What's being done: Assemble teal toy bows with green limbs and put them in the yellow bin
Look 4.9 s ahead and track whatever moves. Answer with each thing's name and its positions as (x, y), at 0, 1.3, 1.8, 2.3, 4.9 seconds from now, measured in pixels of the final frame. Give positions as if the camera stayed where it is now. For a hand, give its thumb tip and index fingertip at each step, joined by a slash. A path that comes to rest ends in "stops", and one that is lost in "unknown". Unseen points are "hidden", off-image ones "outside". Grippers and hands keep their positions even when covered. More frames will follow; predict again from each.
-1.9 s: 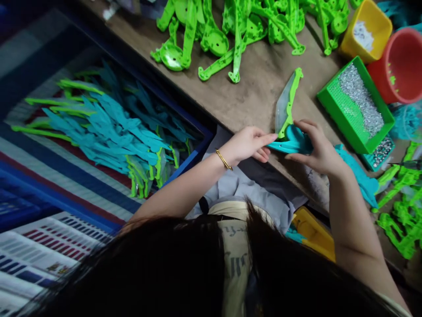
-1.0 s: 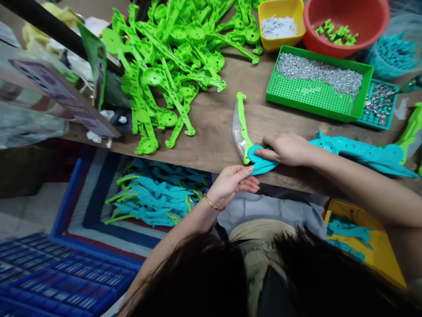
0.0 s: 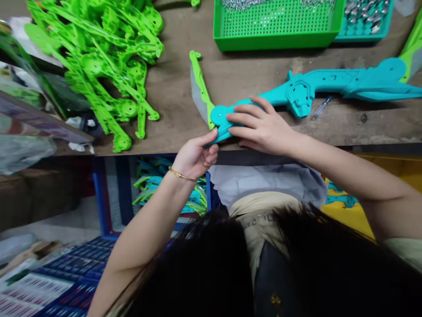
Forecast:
teal toy bow with green limbs: (299, 93) (295, 95) (265, 96) (237, 107) (231, 103)
gray electric screwdriver: hidden hidden outside (293, 7) outside
left hand: (216, 132)/(216, 139) (220, 131)/(216, 141) (222, 131)/(221, 144) (220, 129)/(226, 143) (216, 137)/(218, 152)

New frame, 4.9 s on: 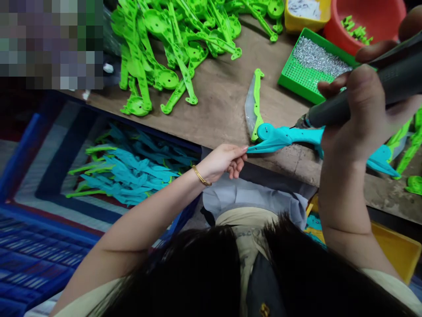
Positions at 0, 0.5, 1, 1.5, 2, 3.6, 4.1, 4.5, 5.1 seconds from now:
teal toy bow with green limbs: (318, 138) (326, 132) (321, 125) (323, 124) (338, 127) (323, 125) (341, 128) (363, 135) hidden
gray electric screwdriver: (376, 88) (371, 78) (377, 78) (397, 75) outside hidden (400, 39) outside hidden
left hand: (249, 147)/(246, 161) (265, 129)/(265, 125) (270, 133)/(268, 136) (260, 105)/(267, 103) (260, 130)/(244, 109) (278, 122)/(262, 117) (277, 125)/(261, 119) (275, 120)/(267, 117) (297, 99)/(273, 55)
right hand: (349, 78)/(388, 24) (326, 78)/(338, 55) (323, 83)/(340, 55) (403, 31)/outside (393, 21)/(407, 2) unknown

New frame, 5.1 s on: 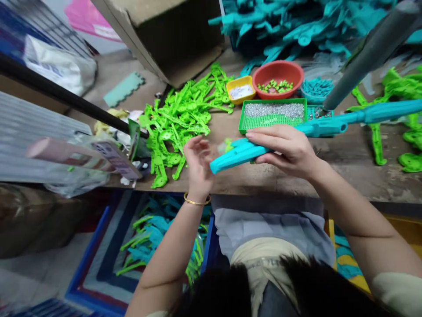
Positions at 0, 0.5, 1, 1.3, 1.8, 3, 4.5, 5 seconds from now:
teal toy bow with green limbs: (318, 129) (343, 115) (309, 116) (298, 118) (287, 124) (290, 138) (276, 158) (274, 158)
gray electric screwdriver: (369, 55) (369, 55) (369, 55) (369, 55) (369, 55) (369, 55) (236, 122) hidden
left hand: (218, 158)/(210, 137) (235, 165)/(227, 147) (223, 166)/(221, 157) (222, 165)/(223, 159) (226, 169)/(212, 144) (250, 158)/(249, 153) (257, 170)/(252, 162) (257, 169)/(253, 163)
right hand: (256, 164)/(244, 138) (259, 164)/(250, 131) (243, 161)/(235, 131) (242, 164)/(239, 131) (285, 139)/(288, 122) (286, 152)/(284, 137) (249, 149)/(253, 129) unknown

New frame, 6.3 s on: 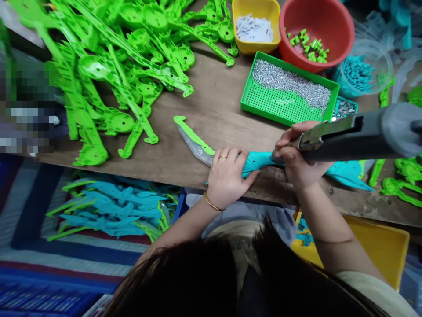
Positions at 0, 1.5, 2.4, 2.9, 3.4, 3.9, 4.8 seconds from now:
teal toy bow with green limbs: (290, 162) (366, 179) (351, 159) (312, 141) (377, 161) (366, 196) (336, 187)
left hand: (258, 170)/(251, 155) (226, 182)/(232, 166) (226, 166)/(238, 160) unknown
right hand: (282, 151)/(291, 130) (329, 181)/(341, 164) (263, 189)/(257, 155) outside (305, 187)/(312, 163) (288, 185)/(281, 163) (243, 198)/(246, 165)

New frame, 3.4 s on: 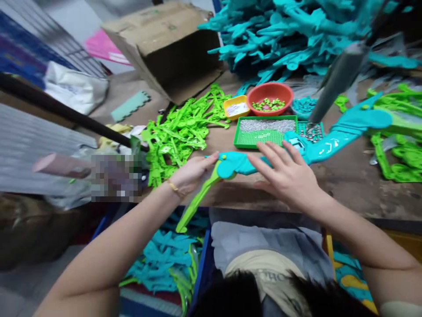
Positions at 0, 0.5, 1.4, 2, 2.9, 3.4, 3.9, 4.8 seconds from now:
teal toy bow with green limbs: (298, 150) (300, 173) (287, 174) (287, 171) (293, 165) (286, 163) (291, 159) (280, 161)
left hand: (222, 152)/(218, 162) (212, 196)/(209, 174) (222, 200)/(218, 188) (205, 200)/(202, 189) (198, 188)/(194, 183) unknown
right hand: (263, 177)/(251, 159) (259, 181)/(253, 169) (235, 199)/(232, 176) (217, 196)/(218, 191) (323, 154)/(330, 143) outside (317, 163)/(318, 153) (292, 163)/(291, 153)

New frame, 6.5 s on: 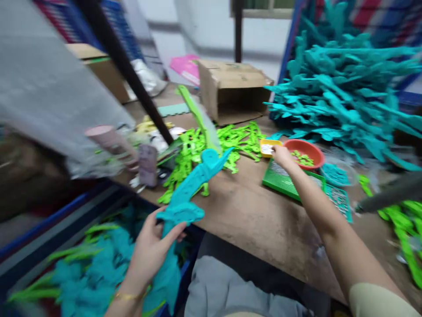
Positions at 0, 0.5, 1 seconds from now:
teal toy bow with green limbs: (178, 214) (179, 217) (194, 215)
left hand: (188, 220)/(174, 207) (186, 224)/(170, 208) (197, 223)/(187, 206)

